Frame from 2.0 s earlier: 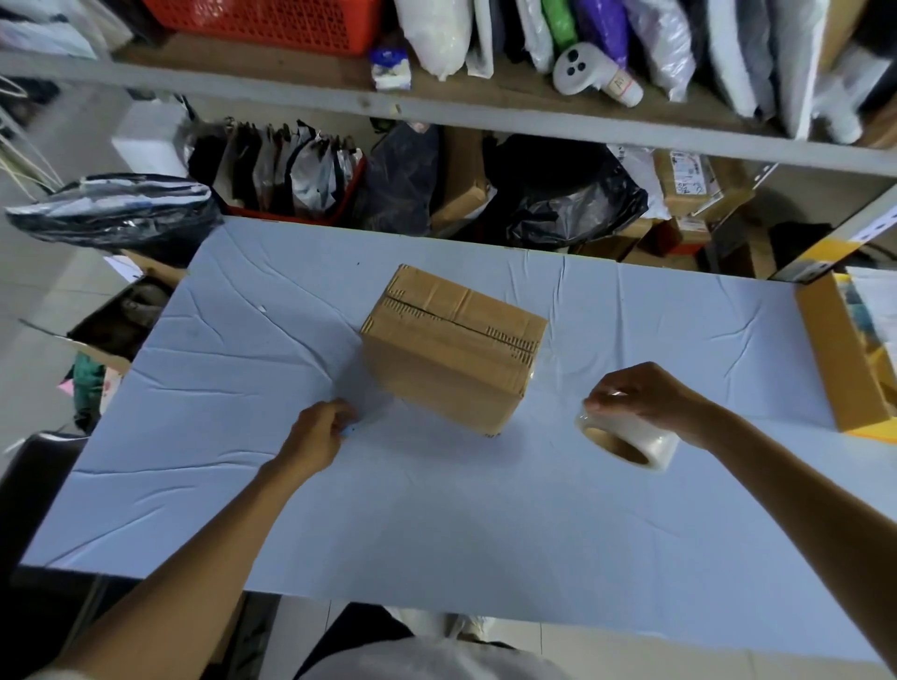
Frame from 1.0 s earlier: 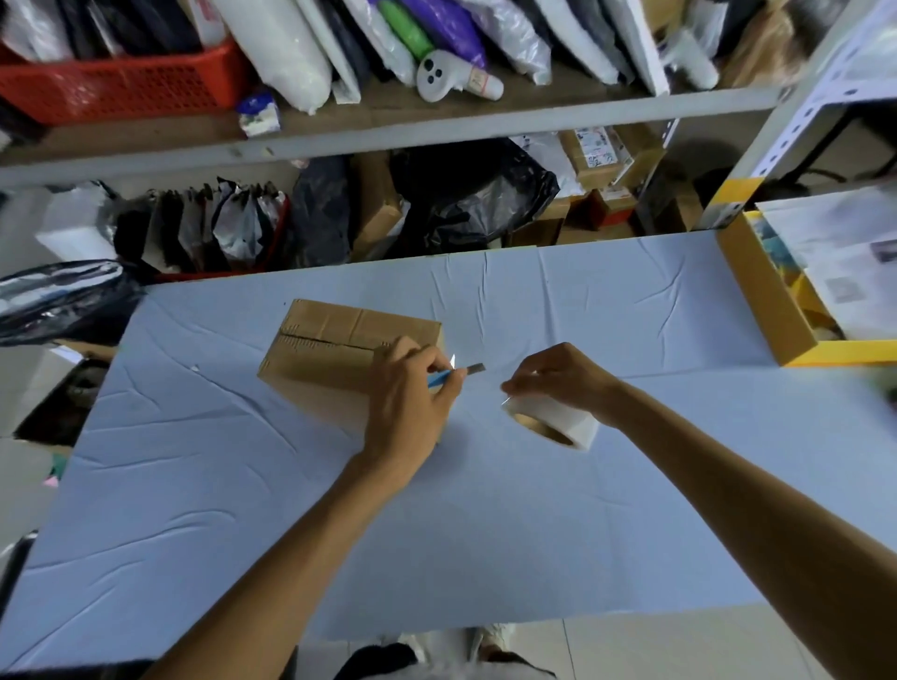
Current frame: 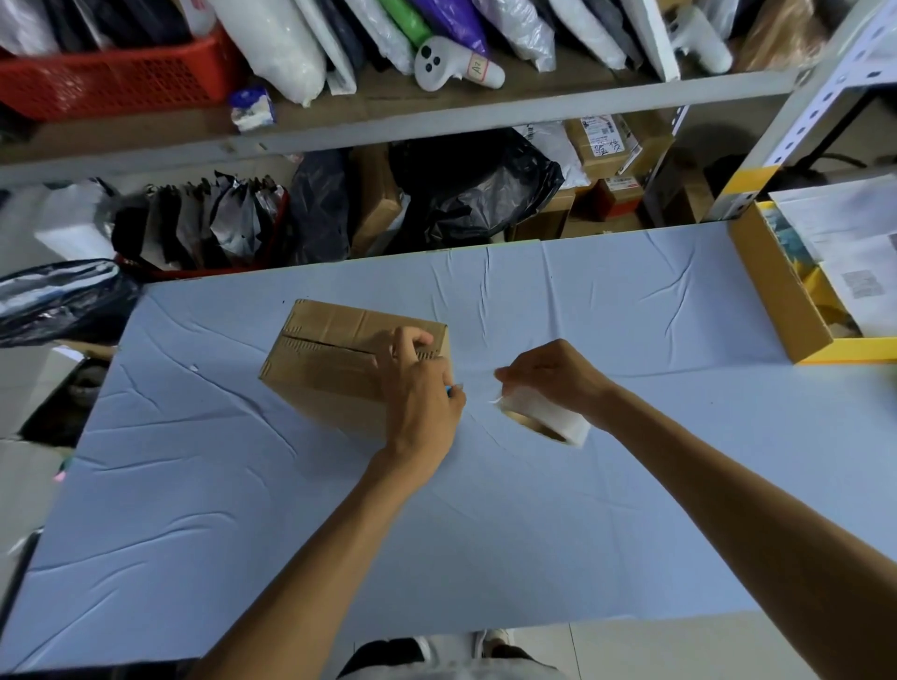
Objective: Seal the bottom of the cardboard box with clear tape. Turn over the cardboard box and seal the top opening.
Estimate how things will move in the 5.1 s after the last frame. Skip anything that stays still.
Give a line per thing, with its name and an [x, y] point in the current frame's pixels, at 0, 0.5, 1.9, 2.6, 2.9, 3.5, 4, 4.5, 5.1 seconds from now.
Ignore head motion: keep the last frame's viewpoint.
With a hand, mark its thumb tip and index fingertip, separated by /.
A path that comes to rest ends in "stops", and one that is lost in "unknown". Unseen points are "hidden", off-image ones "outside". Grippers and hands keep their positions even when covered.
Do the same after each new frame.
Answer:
roll of clear tape: [542, 416] [594, 409] [567, 430] [564, 401] [542, 400] [541, 428] [537, 431] [548, 424] [548, 424]
small blue-handled knife: [450, 391] [459, 399] [433, 380] [433, 382] [434, 384] [476, 476] [436, 492] [419, 500] [419, 500]
left hand: [459, 388]/[449, 396] [465, 398]/[455, 403] [438, 372]/[427, 384] [437, 376]/[427, 387] [436, 379]/[426, 391] [487, 469]/[472, 477] [436, 489]/[422, 486] [422, 349]/[410, 321] [437, 373]/[393, 318]
right hand: [496, 368]/[503, 389] [544, 366]/[555, 385] [538, 394]/[535, 402] [534, 400]/[546, 331] [508, 421]/[517, 372] [505, 455]/[514, 371] [500, 420]/[503, 367] [448, 344]/[449, 339] [424, 371]/[447, 359]

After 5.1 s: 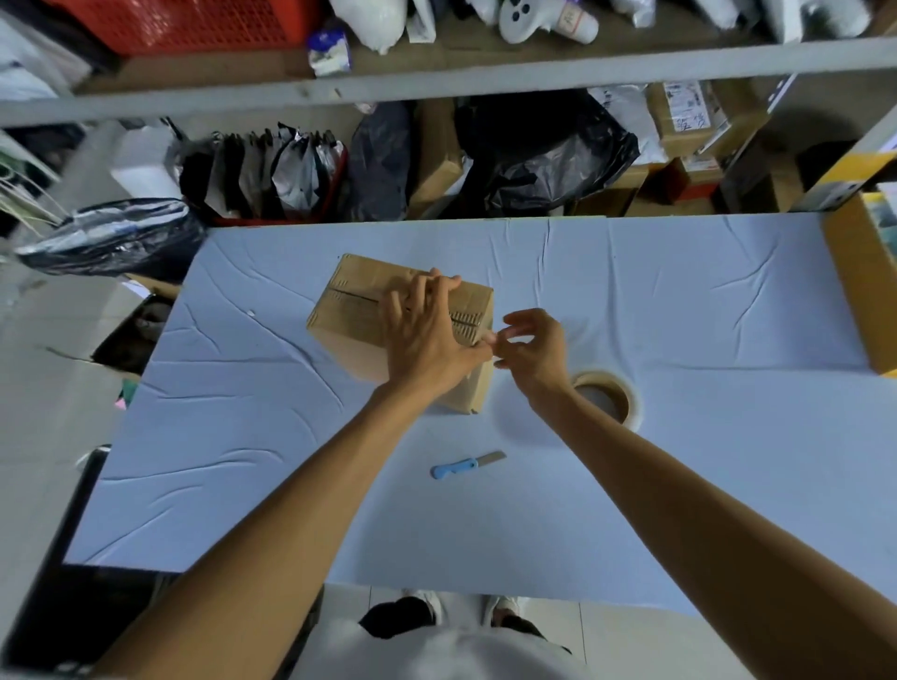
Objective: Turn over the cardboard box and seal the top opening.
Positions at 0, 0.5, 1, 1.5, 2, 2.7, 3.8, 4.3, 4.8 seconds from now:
brown cardboard box: [399, 331] [398, 332] [392, 334] [393, 337] [365, 375] [362, 380] [371, 380] stops
roll of clear tape: [600, 404] [600, 404] [600, 404] [600, 404] [600, 404] [600, 404] [542, 317] [532, 316] [520, 310]
left hand: [495, 338]/[455, 279] [489, 333]/[447, 286] [484, 339]/[446, 282] [436, 377]/[464, 280] [437, 402]/[432, 304] [449, 331]/[465, 317] [509, 346]/[536, 270] [511, 294]/[510, 277] [501, 277]/[497, 280]
right hand: [479, 336]/[503, 327] [479, 326]/[484, 305] [470, 335]/[469, 314] [473, 321]/[477, 328] [424, 365]/[437, 345] [431, 376]/[452, 342] [524, 337]/[541, 316] [508, 330]/[524, 312] [503, 326]/[521, 310]

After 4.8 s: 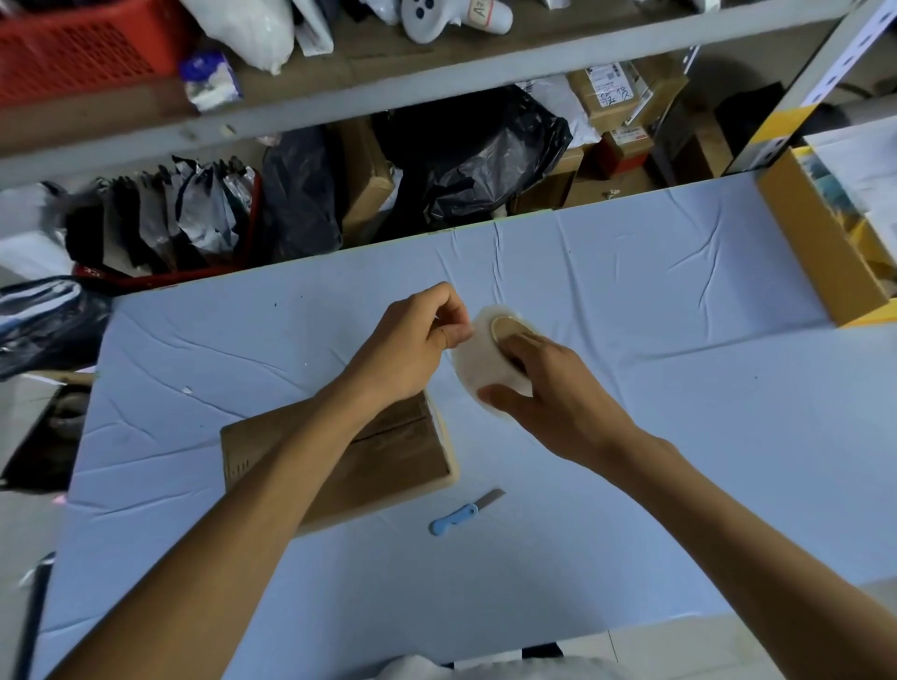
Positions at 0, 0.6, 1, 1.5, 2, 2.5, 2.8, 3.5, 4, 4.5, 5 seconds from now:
roll of clear tape: [498, 358] [522, 382] [559, 436] [543, 469] [516, 522] [535, 599] [503, 602] [477, 577] [472, 570] [477, 564] [478, 563]
left hand: [468, 322]/[464, 327] [480, 329]/[473, 334] [472, 346]/[460, 349] [435, 330]/[436, 339] [423, 319]/[418, 316] [421, 335]/[421, 328] [417, 350]/[419, 343] [407, 341]/[410, 337] [405, 342]/[409, 336] [406, 359]/[400, 293] [432, 377]/[421, 358]
right hand: [483, 380]/[500, 361] [502, 372]/[526, 381] [502, 405]/[553, 420] [505, 423]/[568, 463] [488, 433]/[535, 481] [485, 486]/[543, 530] [465, 489]/[517, 545] [451, 464]/[499, 524] [444, 462]/[494, 523] [438, 459]/[493, 514] [439, 460]/[490, 510]

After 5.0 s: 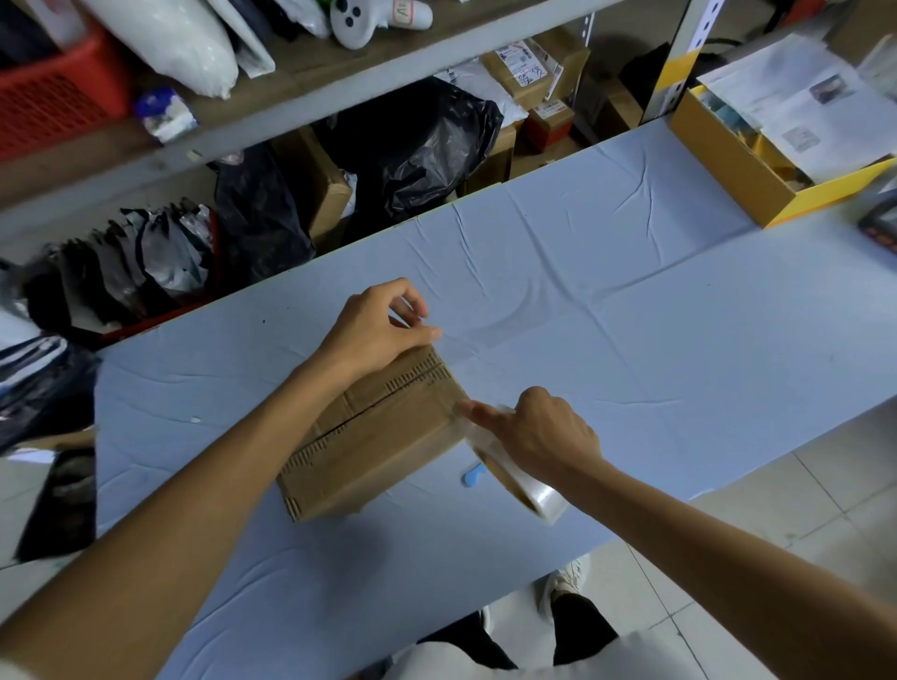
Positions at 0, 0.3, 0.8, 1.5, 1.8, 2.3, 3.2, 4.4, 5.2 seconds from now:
brown cardboard box: [374, 428] [368, 439] [361, 428] [375, 374] stops
roll of clear tape: [517, 470] [513, 467] [502, 460] [535, 435] [519, 408] [530, 430] [567, 448] [569, 443] [573, 441]
small blue-handled knife: [475, 475] [475, 475] [475, 475] [475, 475] [475, 475] [475, 475] [475, 475] [496, 453] [464, 456]
left hand: [437, 327]/[424, 314] [426, 330]/[424, 321] [445, 401]/[444, 357] [442, 379]/[463, 328] [433, 373]/[457, 320] [434, 368]/[453, 320] [439, 373]/[461, 333] [506, 459]/[482, 452] [462, 458]/[452, 457]
right hand: [462, 394]/[516, 429] [462, 397]/[519, 429] [451, 387]/[503, 422] [478, 372]/[522, 376] [482, 386]/[478, 355] [499, 389]/[491, 386] [519, 401]/[521, 408] [518, 407]/[518, 407] [519, 408]/[516, 408]

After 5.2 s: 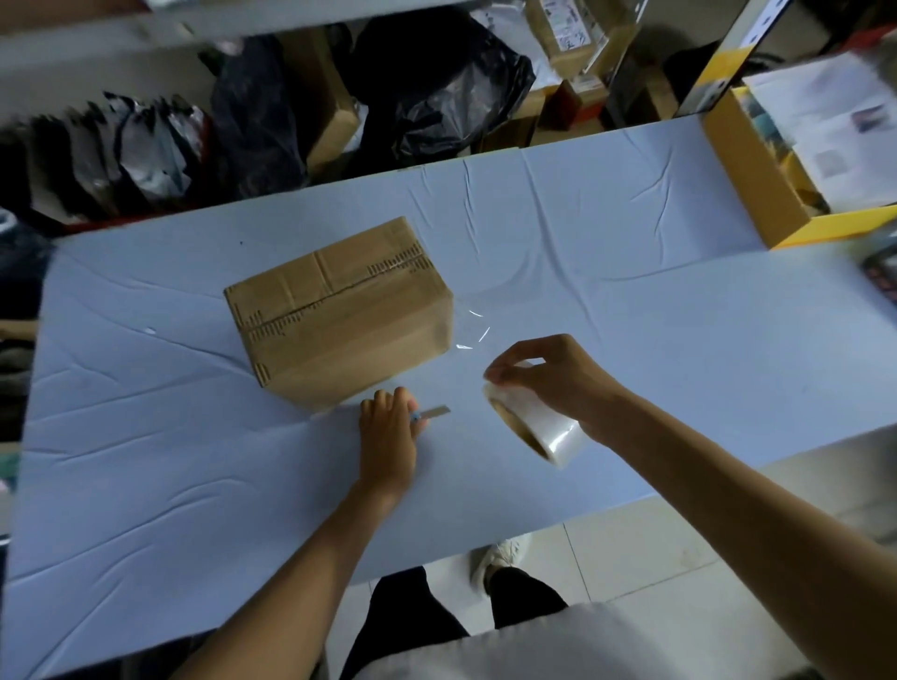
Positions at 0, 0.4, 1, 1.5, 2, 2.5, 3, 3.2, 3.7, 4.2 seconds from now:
roll of clear tape: [537, 418] [543, 417] [561, 421] [558, 417] [554, 413] [577, 464] [571, 443] [571, 439] [581, 428] [552, 368]
small blue-handled knife: [423, 416] [441, 390] [467, 327] [459, 333] [467, 339] [468, 335] [472, 340] [467, 340] [466, 343] [462, 346]
left hand: [421, 420]/[411, 416] [441, 384]/[434, 394] [464, 317]/[450, 336] [465, 326]/[450, 341] [473, 331]/[460, 348] [469, 329]/[459, 346] [477, 334]/[465, 348] [474, 337]/[458, 348] stops
right hand: [488, 375]/[485, 374] [491, 373]/[491, 373] [496, 352]/[498, 375] [501, 349]/[495, 371] [498, 350]/[493, 369] [508, 437]/[505, 438] [521, 406]/[520, 415] [526, 399]/[528, 405] [547, 390]/[553, 392] [525, 377]/[539, 331]

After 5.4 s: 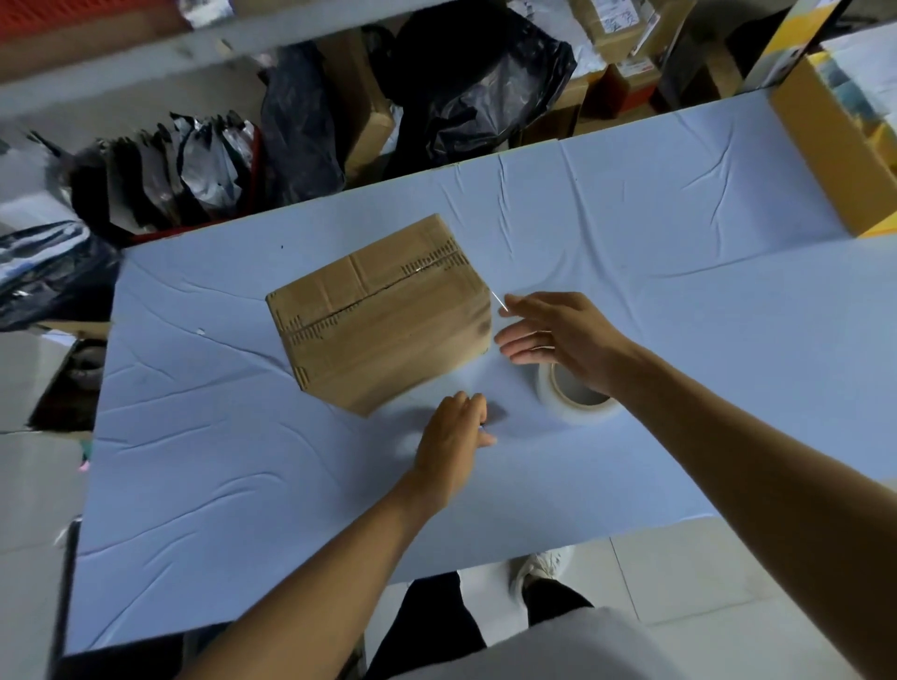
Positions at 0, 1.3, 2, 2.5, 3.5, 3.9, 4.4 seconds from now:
brown cardboard box: [381, 315] [383, 311] [379, 309] [374, 312] [375, 303] [353, 323] [352, 335]
small blue-handled knife: [481, 423] [463, 428] stops
left hand: [488, 434]/[480, 426] [485, 308]/[469, 255] [483, 306]/[472, 261] [477, 308]/[469, 264] [418, 296]/[354, 190] [406, 269]/[400, 204] [397, 281]/[375, 269]
right hand: [506, 297]/[500, 320] [490, 310]/[508, 298] [485, 305]/[479, 285] [469, 275]/[468, 286] [399, 288]/[458, 269] [348, 359]/[375, 293] [432, 289]/[442, 272]

